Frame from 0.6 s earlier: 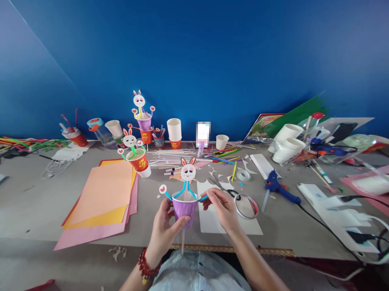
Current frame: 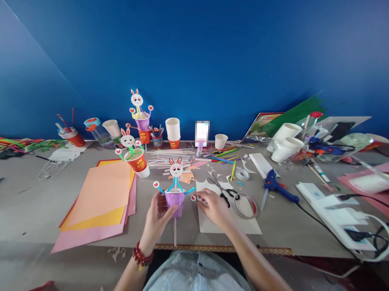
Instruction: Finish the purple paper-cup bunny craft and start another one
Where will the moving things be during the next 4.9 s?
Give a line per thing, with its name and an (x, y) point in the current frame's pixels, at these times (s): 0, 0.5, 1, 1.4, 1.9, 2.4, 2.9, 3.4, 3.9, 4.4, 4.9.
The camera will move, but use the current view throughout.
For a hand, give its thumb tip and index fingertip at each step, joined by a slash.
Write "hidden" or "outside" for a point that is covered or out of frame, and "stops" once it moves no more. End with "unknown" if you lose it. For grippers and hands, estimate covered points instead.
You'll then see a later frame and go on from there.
purple paper-cup bunny with blue arms: (175, 201) (177, 201) (177, 201) (177, 200) (178, 201) (192, 207) (194, 209) (194, 210) stops
round paper cutout with red heart: (156, 184) (160, 184) (165, 180) (164, 181) (160, 181) (168, 186) (170, 189) (169, 190) (168, 192) (169, 191) (167, 195)
left hand: (175, 205)/(167, 191) (177, 203)/(164, 194) (175, 202)/(165, 194) (172, 202)/(163, 192) (171, 204)/(161, 192) (183, 213)/(173, 196) (167, 191)/(168, 188) stops
right hand: (199, 199)/(194, 196) (197, 200)/(195, 201) (199, 198)/(197, 201) (198, 199)/(196, 201) (194, 202)/(193, 201) (194, 209)/(192, 194) (196, 211)/(193, 196) stops

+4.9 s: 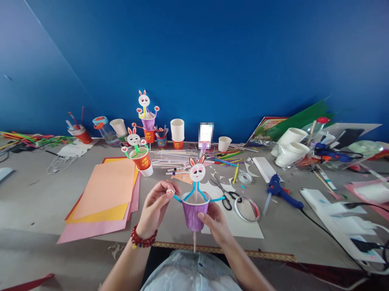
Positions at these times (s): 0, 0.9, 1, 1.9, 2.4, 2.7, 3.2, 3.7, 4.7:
purple paper-cup bunny with blue arms: (196, 212) (196, 214) (196, 214) (196, 213) (196, 212) (180, 216) (186, 220) (189, 225) (187, 226)
round paper cutout with red heart: (170, 192) (169, 196) (169, 195) (173, 188) (174, 181) (165, 176) (171, 180) (181, 184) (184, 192)
left hand: (172, 191)/(172, 194) (171, 196)/(171, 198) (171, 195)/(171, 197) (173, 192)/(172, 187) (174, 193)/(171, 178) (170, 190)/(166, 175) (175, 192)/(171, 179) (182, 196)/(180, 181) (182, 192)/(178, 189)
right hand: (200, 212)/(195, 198) (201, 215)/(196, 202) (201, 215)/(197, 201) (201, 214)/(197, 202) (198, 213)/(195, 198) (209, 207)/(199, 195) (214, 198)/(209, 195) (187, 182)/(178, 180) (188, 189)/(186, 188)

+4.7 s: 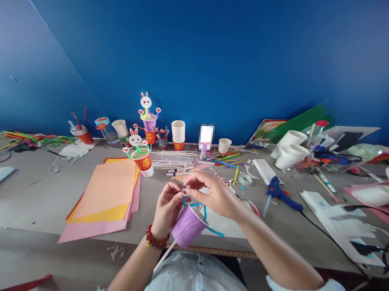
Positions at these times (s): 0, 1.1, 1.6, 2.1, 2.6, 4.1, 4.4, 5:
purple paper-cup bunny with blue arms: (188, 226) (188, 225) (189, 226) (188, 221) (188, 213) (197, 208) (197, 208) (181, 200)
round paper cutout with red heart: (185, 192) (186, 189) (185, 189) (180, 189) (173, 185) (178, 185) (178, 183) (166, 181)
left hand: (183, 193)/(179, 189) (185, 193)/(184, 191) (184, 193)/(183, 190) (181, 190)/(177, 188) (174, 187)/(168, 183) (182, 194)/(178, 184) (189, 206)/(188, 194) (176, 199)/(165, 188)
right hand: (189, 190)/(187, 189) (188, 187)/(188, 188) (187, 187)/(186, 186) (201, 178)/(196, 178) (197, 227)/(193, 202) (193, 219)/(192, 199) (192, 217)/(189, 200) (216, 202)/(210, 199)

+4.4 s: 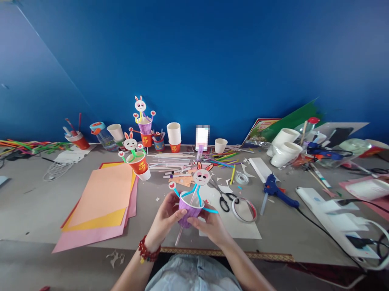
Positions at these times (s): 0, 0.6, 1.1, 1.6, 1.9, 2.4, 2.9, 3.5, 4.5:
purple paper-cup bunny with blue arms: (190, 209) (176, 202) (174, 199) stops
round paper cutout with red heart: hidden (207, 200) (205, 204) (197, 210) (195, 206) (194, 205) (194, 206) (196, 205) (172, 194)
round paper cutout with red heart: (172, 185) (161, 184) stops
purple and white glue stick: (200, 151) (200, 151) (200, 151) (200, 151) (200, 151) (200, 151) (200, 151) (200, 151) (193, 155)
left hand: (184, 209)/(184, 195) (173, 202)/(162, 191) (167, 202)/(162, 195) (194, 207)/(193, 212) (192, 207)/(191, 213) (191, 211)/(194, 214) (191, 211)/(193, 214) (191, 212)/(194, 216) (170, 197)/(173, 199)
right hand: (188, 219)/(186, 202) (213, 202)/(207, 200) (208, 204)/(206, 207) (205, 215)/(198, 217) (204, 212)/(197, 211) (200, 210)/(193, 209) (201, 211)/(194, 211) (201, 211)/(197, 214) (193, 153)/(193, 155)

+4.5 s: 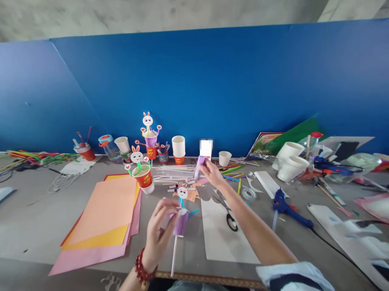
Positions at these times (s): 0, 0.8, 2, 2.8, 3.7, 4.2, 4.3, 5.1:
round paper cutout with red heart: (181, 211) (187, 193) (205, 217) (208, 224) (211, 224) (210, 224) (208, 223) (203, 225)
purple and white glue stick: (199, 168) (225, 219) (243, 232) (236, 247) (234, 234) (233, 232) (234, 228) (232, 221)
purple glue stick cap: (196, 176) hidden (185, 229) (190, 242) (188, 243) (188, 243) (187, 243) (185, 240)
left hand: (177, 213)/(181, 216) (177, 193)/(176, 197) (201, 218)/(200, 227) (202, 231)/(207, 234) (200, 234)/(209, 237) (199, 232)/(207, 235) (198, 231)/(206, 234) (198, 229)/(202, 235)
right hand: (199, 166)/(199, 168) (222, 221)/(220, 219) (231, 231)/(233, 227) (221, 239)/(220, 233) (220, 231)/(221, 228) (218, 229)/(218, 227) (220, 227)/(220, 226) (220, 221)/(221, 221)

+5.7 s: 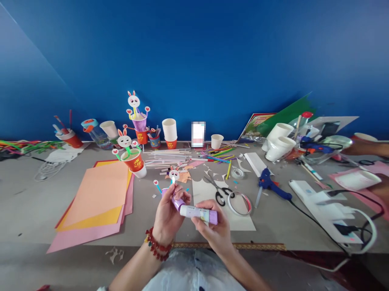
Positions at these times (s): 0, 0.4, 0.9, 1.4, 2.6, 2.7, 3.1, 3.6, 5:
purple paper-cup bunny with blue arms: (168, 192) (168, 192) (168, 192) (168, 192) (168, 192) (173, 201) (176, 201) (175, 205) (174, 204)
round paper cutout with red heart: (174, 182) (175, 183) (166, 180) (172, 192) (200, 192) (197, 193) (199, 190) stops
purple and white glue stick: (198, 213) (197, 211) (203, 172) (198, 164) stops
purple glue stick cap: (178, 204) (180, 202) (201, 180) hidden (198, 169) stops
left hand: (177, 184)/(173, 192) (176, 187)/(174, 196) (165, 185)/(165, 186) (168, 194)/(170, 197) (169, 202)/(158, 193) (170, 202)/(154, 186) (174, 202)/(156, 186) (176, 204)/(164, 188) (177, 205)/(165, 190)
right hand: (195, 215)/(198, 211) (194, 215)/(197, 208) (202, 178)/(203, 175) (197, 168)/(199, 166) (202, 191)/(204, 194) (201, 192)/(202, 196) (203, 191)/(206, 196) (204, 190)/(207, 196) (202, 187)/(204, 191)

